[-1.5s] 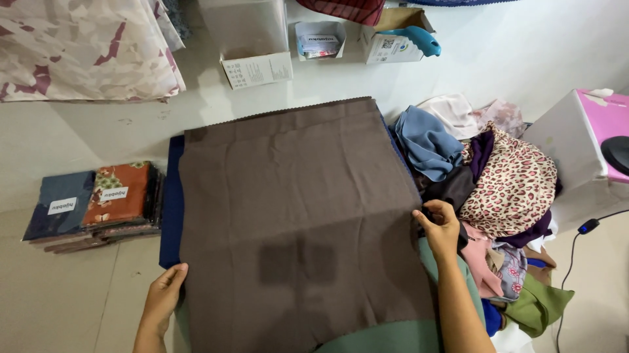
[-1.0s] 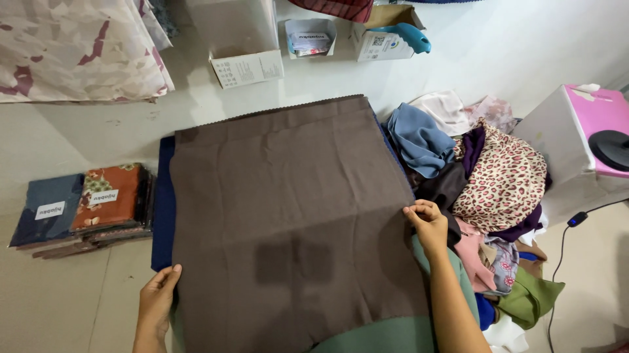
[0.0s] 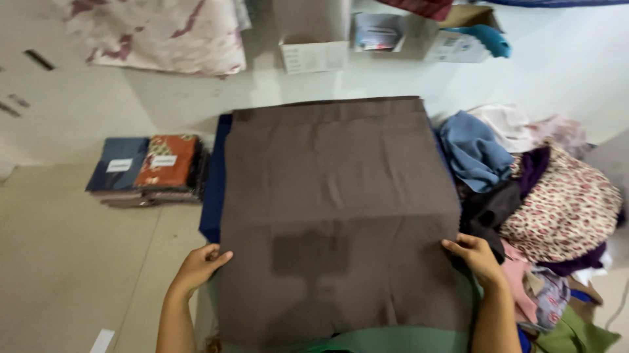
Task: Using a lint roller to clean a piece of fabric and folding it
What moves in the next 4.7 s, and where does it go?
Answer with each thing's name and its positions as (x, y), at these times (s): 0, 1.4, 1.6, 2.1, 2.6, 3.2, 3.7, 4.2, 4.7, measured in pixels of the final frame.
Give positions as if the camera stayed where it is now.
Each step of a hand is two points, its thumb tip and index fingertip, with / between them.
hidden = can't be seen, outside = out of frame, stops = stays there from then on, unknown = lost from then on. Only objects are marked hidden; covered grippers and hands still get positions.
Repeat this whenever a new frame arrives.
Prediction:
brown fabric: (336, 218) (332, 156) (331, 154) (326, 150) (331, 136) stops
blue lint roller: (482, 34) (482, 34) (482, 34) (482, 34) (482, 34) (377, 129) (276, 142) (351, 173) (356, 168)
left hand: (231, 251)/(217, 260) (242, 141)/(236, 141) (241, 144)/(234, 145) (239, 142)/(232, 146) (231, 139)/(223, 137) (255, 166)/(249, 149) stops
right hand: (444, 244)/(442, 241) (434, 126)/(439, 130) (432, 125)/(437, 131) (418, 164)/(441, 145) (511, 34)/(525, 23) (400, 154)/(403, 148) (284, 156)/(279, 141) (353, 195)/(356, 171) (361, 190)/(361, 165)

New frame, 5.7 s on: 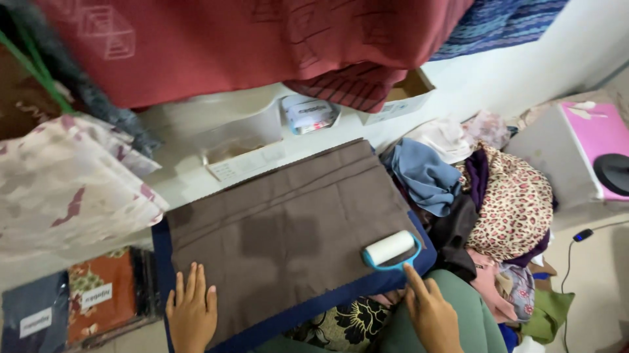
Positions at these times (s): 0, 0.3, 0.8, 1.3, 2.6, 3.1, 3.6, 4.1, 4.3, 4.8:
brown fabric: (287, 230) (287, 230) (287, 230) (287, 230) (287, 231) (287, 218) (284, 220) (282, 222) (287, 234) outside
blue lint roller: (396, 258) (376, 188) (420, 248) (437, 118) (415, 107) stops
left hand: (213, 286)/(201, 266) (210, 287)/(198, 265) (211, 287)/(198, 265) (210, 282)/(197, 265) (178, 313)/(185, 314) (183, 233)/(177, 241) (181, 238)/(173, 241) (177, 247)/(165, 245) (172, 272)/(161, 269) outside
right hand: (408, 293)/(408, 264) (386, 214)/(383, 191) (435, 279)/(435, 257) (453, 155)/(456, 130) (409, 223)/(409, 224) (369, 162)/(371, 168) (367, 170)/(369, 167) (373, 178)/(374, 168) (390, 192)/(386, 184) (469, 286)/(474, 283)

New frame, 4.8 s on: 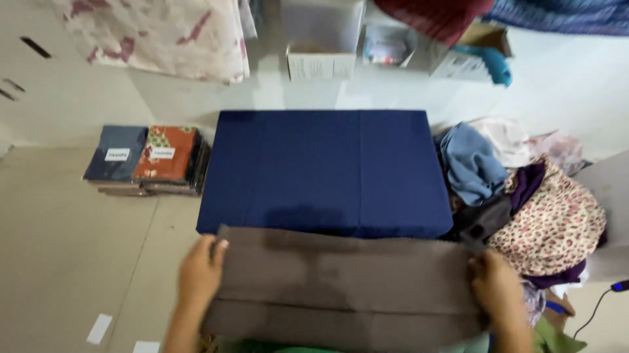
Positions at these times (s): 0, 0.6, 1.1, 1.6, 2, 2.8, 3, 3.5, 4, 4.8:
brown fabric: (346, 286) (337, 286) (328, 170) (325, 162) (326, 183) stops
blue lint roller: (488, 56) (488, 56) (488, 56) (488, 56) (488, 56) (469, 71) (318, 198) (254, 123) (331, 208) (342, 218)
left hand: (224, 244)/(217, 241) (202, 252)/(196, 250) (235, 111)/(226, 114) (243, 123)/(234, 122) (232, 153)/(229, 140) (236, 178)/(232, 163) stops
right hand: (474, 263)/(480, 264) (483, 266)/(483, 258) (432, 118)/(432, 115) (418, 122)/(427, 116) (474, 128)/(474, 126) (454, 124)/(470, 103) (336, 223)/(334, 201) (258, 143)/(259, 125) (348, 230)/(344, 219) (354, 252)/(353, 233)

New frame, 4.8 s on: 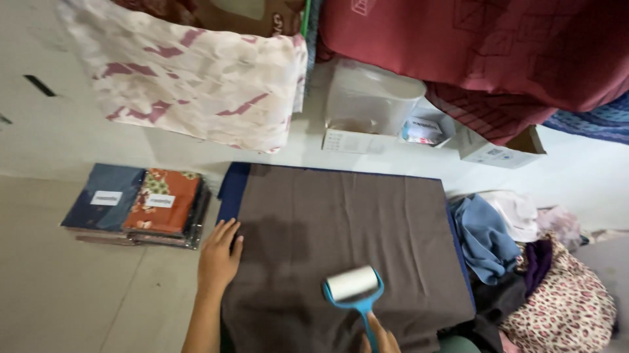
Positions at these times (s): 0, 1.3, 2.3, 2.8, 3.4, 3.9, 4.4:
blue lint roller: (357, 294) (402, 222) (434, 221) (450, 271) (448, 197) (527, 191) (520, 154)
left hand: (240, 237)/(238, 223) (240, 238)/(238, 224) (240, 237)/(237, 224) (237, 238)/(237, 225) (237, 237)/(235, 223) (246, 213)/(243, 198) (226, 227)/(228, 215)
right hand: (369, 335)/(370, 314) (403, 253)/(408, 235) (432, 249)/(440, 232) (450, 311)/(459, 291) (448, 221)/(454, 204) (538, 232)/(547, 208) (550, 183)/(548, 165)

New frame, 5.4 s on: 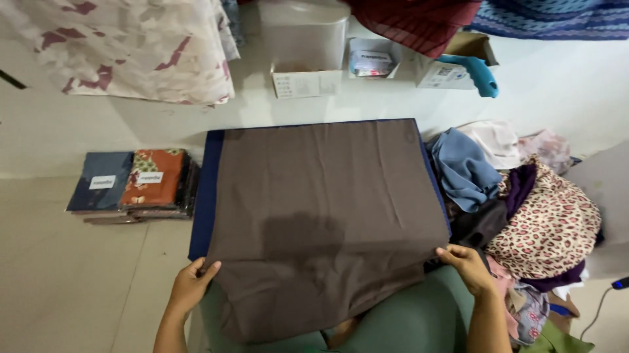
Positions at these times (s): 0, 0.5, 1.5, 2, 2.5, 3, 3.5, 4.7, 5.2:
brown fabric: (324, 221) (326, 222) (327, 199) (328, 193) (321, 200) (322, 209) (320, 213) (333, 214) (333, 215)
left hand: (218, 262)/(204, 276) (221, 270)/(210, 284) (224, 129)/(222, 133) (236, 147)/(227, 155) (204, 175)/(195, 171) (225, 245)/(217, 261) (211, 251)/(208, 258) (220, 254)/(215, 259) (219, 251)/(218, 267)
right hand: (437, 251)/(438, 256) (441, 262)/(446, 264) (428, 117)/(430, 119) (422, 130)/(428, 129) (470, 182)/(467, 184) (439, 244)/(446, 251) (431, 249)/(439, 252) (451, 239)/(450, 241) (449, 241)/(449, 244)

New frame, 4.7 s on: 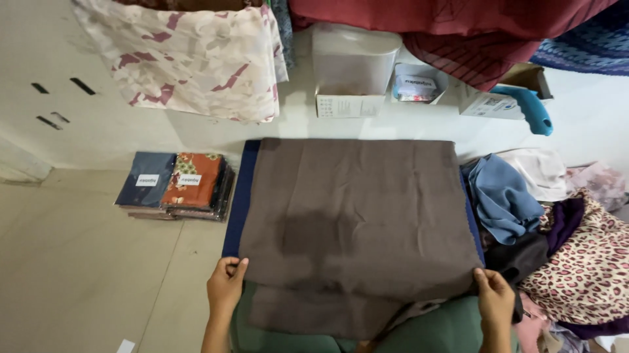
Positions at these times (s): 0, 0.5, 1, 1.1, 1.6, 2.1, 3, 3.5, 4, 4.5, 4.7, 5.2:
blue lint roller: (526, 100) (526, 100) (526, 100) (526, 100) (531, 104) (285, 204) (330, 217) (310, 171) (351, 211) (357, 185) (381, 242) (365, 180)
left hand: (245, 261)/(239, 265) (244, 258)/(241, 273) (237, 237)/(230, 233) (251, 233)/(241, 222) (260, 235)/(247, 221) (248, 216)/(242, 205) (249, 214)/(248, 201) (250, 218)/(248, 203) (250, 218)/(250, 204) (253, 217)/(251, 204) (292, 211)/(291, 197) (339, 228)/(330, 204)
right hand: (477, 269)/(476, 271) (476, 271)/(474, 274) (542, 157)/(543, 160) (526, 110)/(545, 97) (535, 151)/(554, 141) (296, 227)/(293, 207) (339, 246)/(338, 221) (312, 198)/(316, 176) (354, 239)/(359, 216) (362, 210)/(364, 193) (392, 275)/(390, 251) (370, 203)/(372, 186)

